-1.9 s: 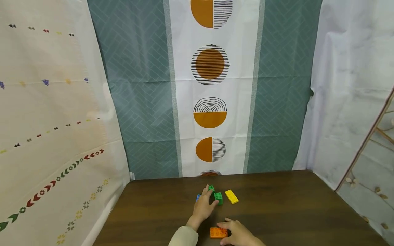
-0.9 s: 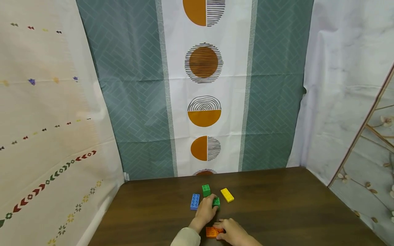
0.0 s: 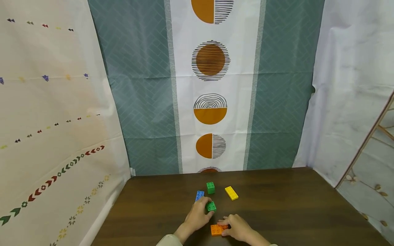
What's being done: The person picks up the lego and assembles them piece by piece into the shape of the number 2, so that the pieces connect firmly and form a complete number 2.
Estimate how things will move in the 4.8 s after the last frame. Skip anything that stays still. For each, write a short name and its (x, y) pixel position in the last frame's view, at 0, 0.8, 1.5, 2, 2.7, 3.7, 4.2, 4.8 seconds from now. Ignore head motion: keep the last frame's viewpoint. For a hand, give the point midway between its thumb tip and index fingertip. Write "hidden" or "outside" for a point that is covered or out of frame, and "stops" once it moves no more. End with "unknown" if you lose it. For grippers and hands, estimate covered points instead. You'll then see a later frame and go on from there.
green square lego brick: (211, 207) (212, 222) (214, 223) stops
left hand: (212, 208) (214, 222) (215, 225) stops
right hand: (218, 231) (217, 231) (218, 231) (218, 231) (218, 230) (217, 227) (207, 194) (198, 199)

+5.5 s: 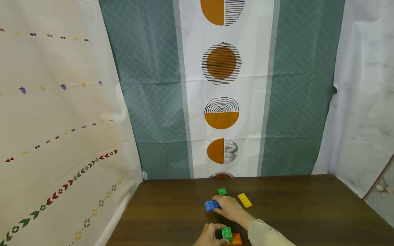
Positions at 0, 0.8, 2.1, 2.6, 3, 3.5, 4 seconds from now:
blue rectangular lego brick: (212, 205) (230, 214) (229, 232) stops
right hand: (211, 207) (226, 214) (225, 231) stops

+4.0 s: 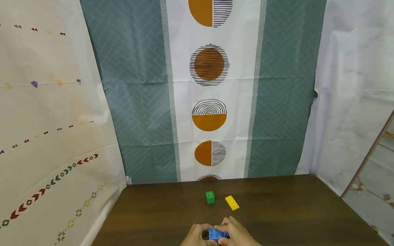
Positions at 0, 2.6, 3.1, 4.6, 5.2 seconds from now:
green square lego brick: (211, 197) (212, 204) (219, 203) (227, 226) (226, 226)
right hand: (214, 235) (210, 203) (217, 205) (222, 229) (222, 229)

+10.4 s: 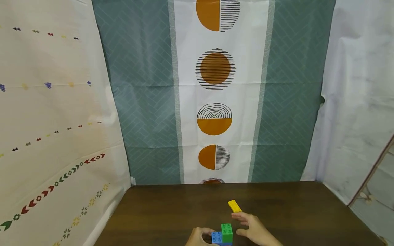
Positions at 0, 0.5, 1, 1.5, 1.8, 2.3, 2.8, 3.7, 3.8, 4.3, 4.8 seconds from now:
yellow flat lego plate: (235, 206) (235, 206) (234, 207) (231, 207) (231, 211) (227, 213) (223, 218) (221, 228) stops
right hand: (231, 224) (236, 207) (234, 212) (233, 215) (233, 218) (228, 220) (224, 222) (221, 230) stops

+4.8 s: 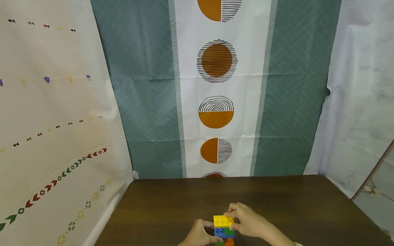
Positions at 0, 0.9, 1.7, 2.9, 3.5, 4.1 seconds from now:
orange flat lego plate: (229, 243) (228, 242) (224, 234) (223, 231) (223, 234) (222, 235)
green square lego brick: (220, 243) (219, 243) (217, 229) (218, 221) (216, 224) (215, 225)
blue rectangular lego brick: (223, 234) (222, 234) (221, 218) (223, 211) (220, 214) (219, 217)
green square lego brick: (229, 231) (228, 231) (227, 211) (226, 202) (224, 206) (223, 210)
yellow flat lego plate: (223, 221) (223, 221) (221, 201) (222, 195) (219, 201) (218, 207)
left hand: (222, 235) (220, 237) (218, 218) (215, 220) (214, 224) (213, 226)
right hand: (225, 223) (223, 222) (223, 201) (224, 195) (224, 208) (224, 212)

